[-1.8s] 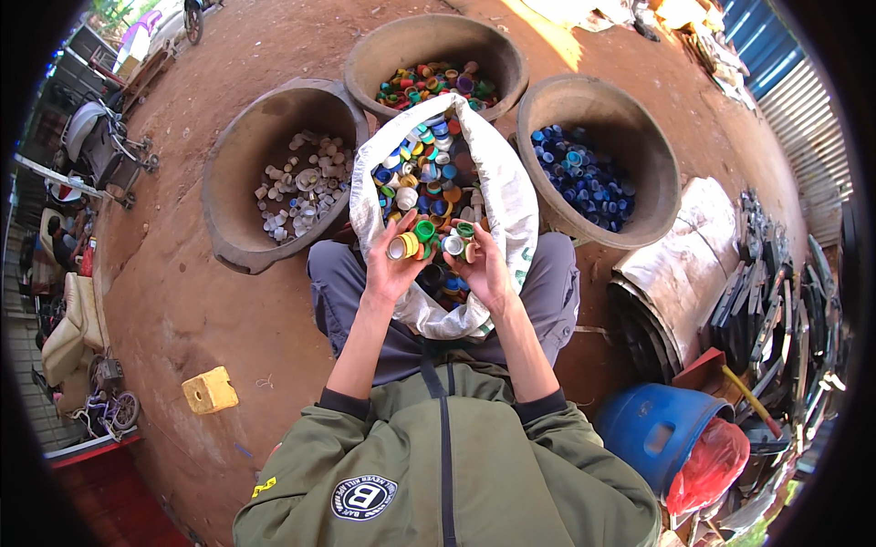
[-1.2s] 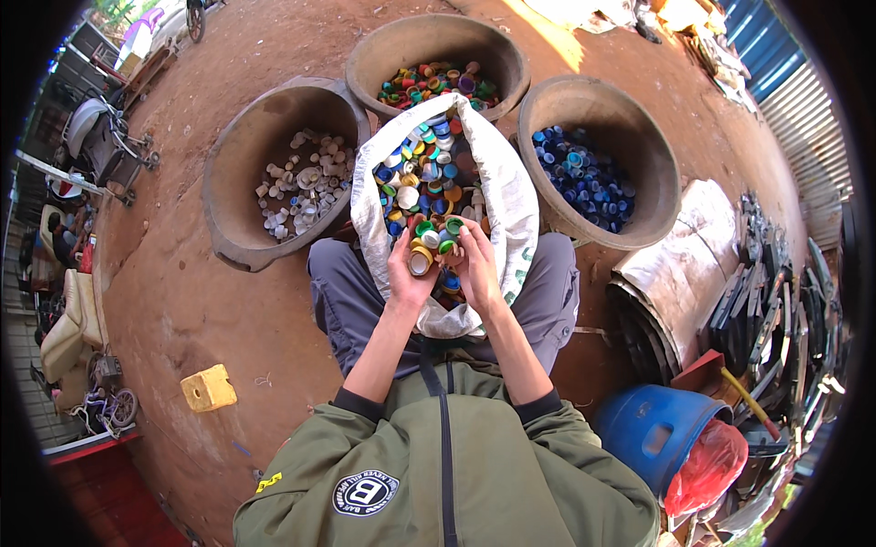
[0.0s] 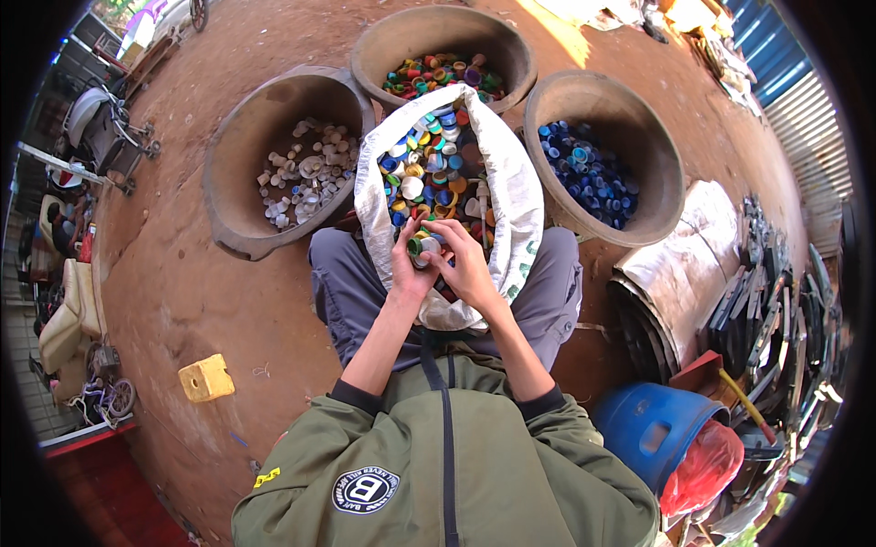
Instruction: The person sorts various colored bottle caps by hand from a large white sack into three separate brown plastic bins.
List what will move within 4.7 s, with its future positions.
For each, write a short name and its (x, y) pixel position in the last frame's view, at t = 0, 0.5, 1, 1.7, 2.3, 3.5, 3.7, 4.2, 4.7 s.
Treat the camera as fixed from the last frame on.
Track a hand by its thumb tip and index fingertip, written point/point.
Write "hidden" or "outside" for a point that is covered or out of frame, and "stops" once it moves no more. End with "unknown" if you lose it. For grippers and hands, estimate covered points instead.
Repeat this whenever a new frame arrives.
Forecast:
bunch of white bottle caps: hidden hidden hidden hidden hidden (477, 241) (471, 240) (454, 240) (458, 258)
right hand: (428, 255)/(427, 225) (454, 237)/(454, 217) (458, 238)/(462, 223) (452, 258)/(449, 239) (493, 225)/(487, 214) (471, 250)/(463, 228) (435, 277)/(431, 250) (451, 242)/(452, 226) (437, 277)/(433, 256)

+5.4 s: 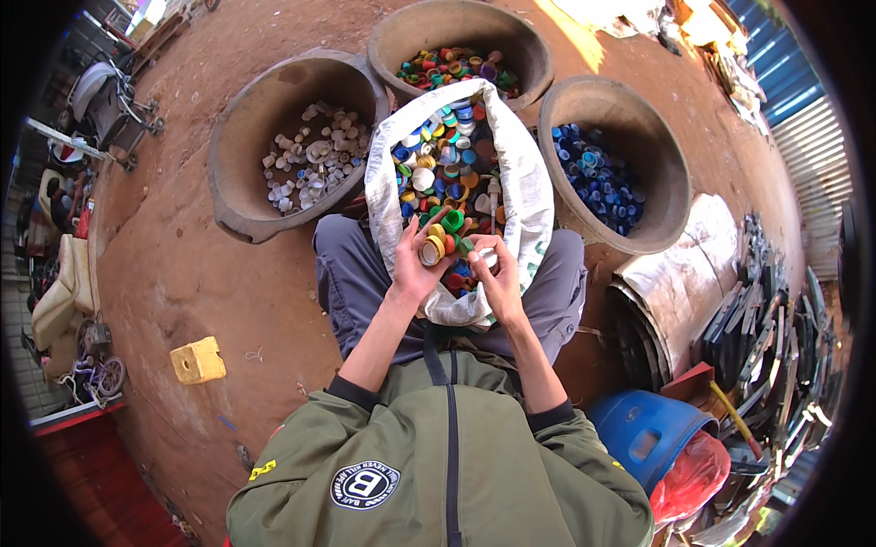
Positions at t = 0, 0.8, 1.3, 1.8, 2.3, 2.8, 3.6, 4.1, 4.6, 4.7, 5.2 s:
handful of yellow, green and red bottle caps: (439, 238) (440, 239) (437, 237) (436, 236) (436, 238) (436, 240) (440, 233) (470, 218) (483, 56) hidden hidden
bunch of white bottle caps: (486, 257) (471, 277) (473, 268) (472, 259) (471, 250) (417, 165) hidden hidden hidden hidden hidden
left hand: (415, 216)/(449, 208) (410, 217)/(452, 208) (407, 218)/(447, 208) (407, 217)/(446, 208) (407, 220)/(442, 209) (412, 220)/(442, 214) (417, 215)/(448, 205) (446, 209)/(452, 181) (460, 244)/(434, 220) (460, 247)/(429, 217) (459, 233)/(426, 203)
right hand: (469, 253)/(475, 253) (450, 284)/(457, 272) (483, 245)/(462, 239) (440, 276)/(438, 246) (480, 231)/(458, 231) (430, 155)/(416, 141) (481, 211)/(468, 189) (487, 203)/(473, 194) (528, 29)/(519, 42) (501, 80)/(486, 80) (454, 244)/(471, 218)

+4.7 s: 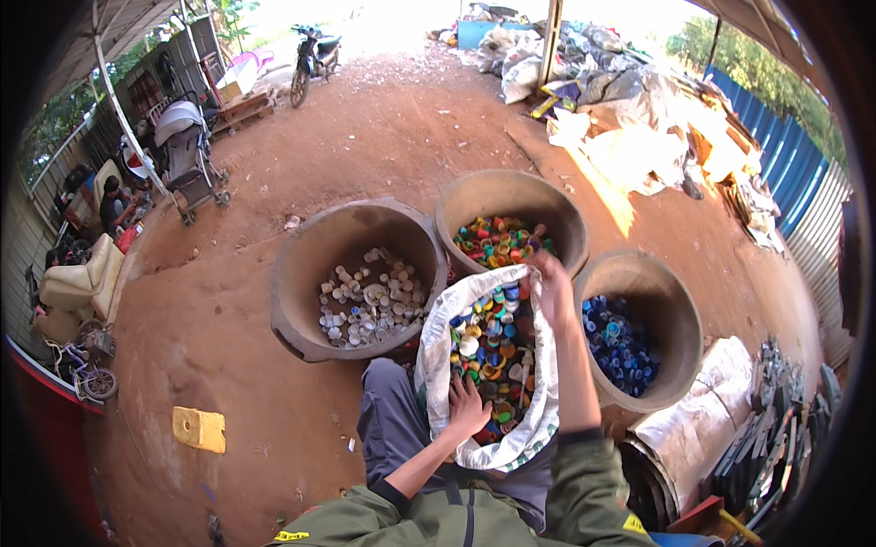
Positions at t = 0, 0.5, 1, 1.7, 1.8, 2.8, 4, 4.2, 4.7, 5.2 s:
handful of yellow and green bottle caps: hidden hidden (482, 379) (491, 383) (491, 384) (477, 388) (466, 386) (467, 386) (466, 393) (465, 393)
left hand: (489, 405)/(465, 375) (489, 393)/(464, 363) (471, 366)/(479, 367) (486, 368)/(487, 359) (484, 368)/(486, 361) (458, 370)/(474, 362) (452, 368)/(466, 362) (454, 369)/(470, 364) (457, 374)/(475, 371) (457, 376)/(475, 370)
right hand: (545, 265)/(532, 263) (483, 402)/(501, 381) (489, 382)/(492, 375) (515, 374)/(508, 370) (516, 373)/(509, 370) (499, 384)/(496, 364) (550, 264)/(551, 257) (519, 337)/(517, 325) (502, 385)/(501, 373) (488, 392)/(493, 378)

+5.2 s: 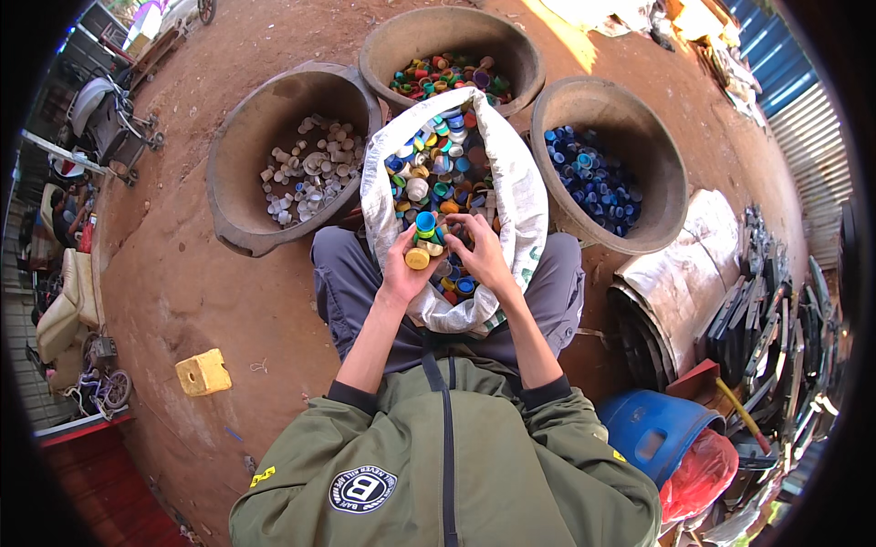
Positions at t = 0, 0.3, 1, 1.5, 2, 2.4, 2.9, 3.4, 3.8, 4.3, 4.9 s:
bunch of blue bottle caps: (426, 222) (425, 222) (429, 228) (441, 225) (477, 235) (474, 233) (471, 231) (465, 252) (449, 257) (436, 262) (438, 276)
left hand: (410, 226)/(431, 216) (410, 226)/(431, 215) (415, 229)/(432, 219) (419, 232)/(438, 219) (418, 230)/(444, 217) (415, 231)/(439, 218) (416, 231)/(440, 216) (424, 238)/(442, 219) stops
right hand: (448, 239)/(452, 222) (446, 243)/(447, 222) (437, 250)/(429, 219) (454, 251)/(451, 231) (462, 240)/(465, 224) (457, 250)/(456, 227) (473, 240)/(473, 227) (448, 269)/(437, 249) (438, 286)/(430, 262) (433, 278)/(438, 251) (430, 281)/(428, 257)

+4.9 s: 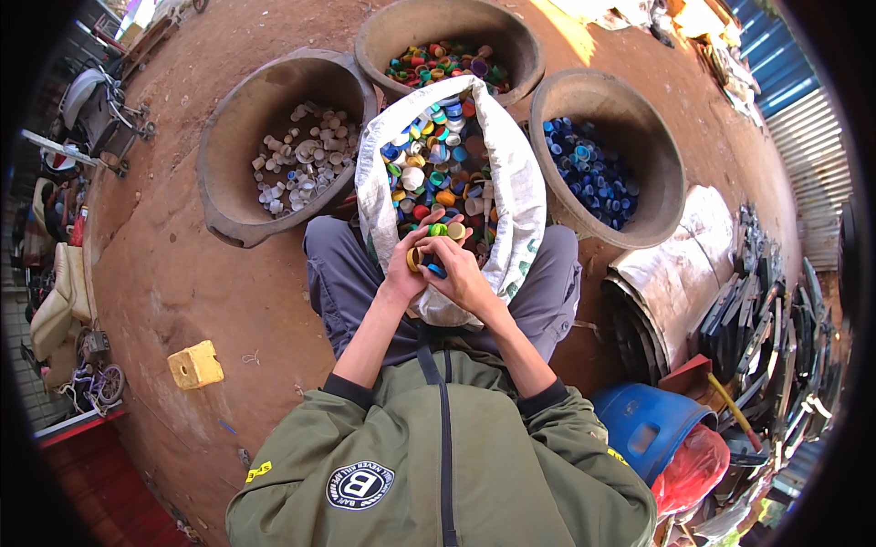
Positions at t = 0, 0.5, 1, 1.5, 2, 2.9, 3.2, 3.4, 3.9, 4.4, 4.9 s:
handful of yellow and green bottle caps: (424, 246) (429, 246) (430, 244) (427, 241) (427, 233) (427, 237) (430, 235) (426, 213) (436, 44) hidden hidden
bunch of blue bottle caps: (434, 268) (486, 233) hidden hidden hidden hidden hidden hidden hidden hidden hidden
left hand: (425, 229)/(443, 210) (421, 227)/(438, 209) (424, 225)/(442, 212) (412, 220)/(439, 207) (409, 210)/(441, 197) (409, 212)/(438, 198) (412, 216)/(438, 204) (408, 193)/(430, 182) (393, 17)/(413, 25) (437, 159)/(450, 160) (417, 244)/(421, 216)
right hand: (425, 274)/(423, 249) (495, 219)/(478, 206) (614, 192)/(577, 182) (470, 226)/(458, 204) (483, 231)/(472, 211) (457, 240)/(454, 241) (454, 242)/(456, 231) (482, 232)/(481, 223) (474, 246)/(470, 234) (477, 247)/(479, 227) (469, 253)/(474, 234)

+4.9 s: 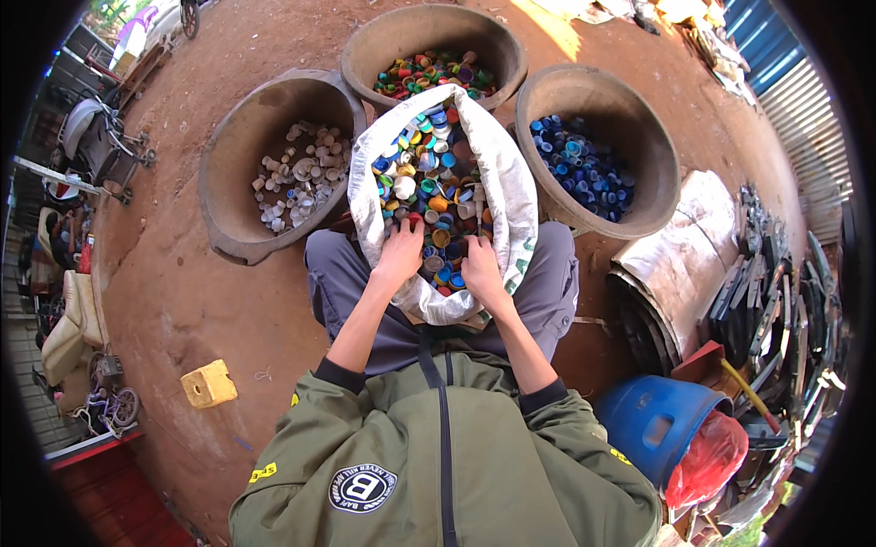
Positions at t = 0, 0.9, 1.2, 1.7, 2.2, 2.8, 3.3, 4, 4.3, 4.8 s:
handful of blue, white and black bottle caps: hidden (432, 233) (433, 240) (440, 230) (437, 238) (435, 243) (431, 242) (442, 250) stops
left hand: (415, 252)/(417, 223) (398, 213)/(416, 209) (409, 206)/(423, 206) (426, 213)/(420, 214) (403, 218)/(427, 208) (407, 224)/(424, 214) (408, 225)/(426, 216) (412, 229)/(430, 217) (400, 228)/(417, 217) (402, 232)/(417, 221)
right hand: (466, 257)/(470, 237) (449, 221)/(449, 219) (464, 214)/(457, 212) (454, 222)/(454, 217) (444, 229)/(450, 216) (432, 239)/(442, 218) (430, 233)/(438, 217) (486, 206)/(454, 213) (496, 209)/(456, 212) (484, 213)/(460, 225)

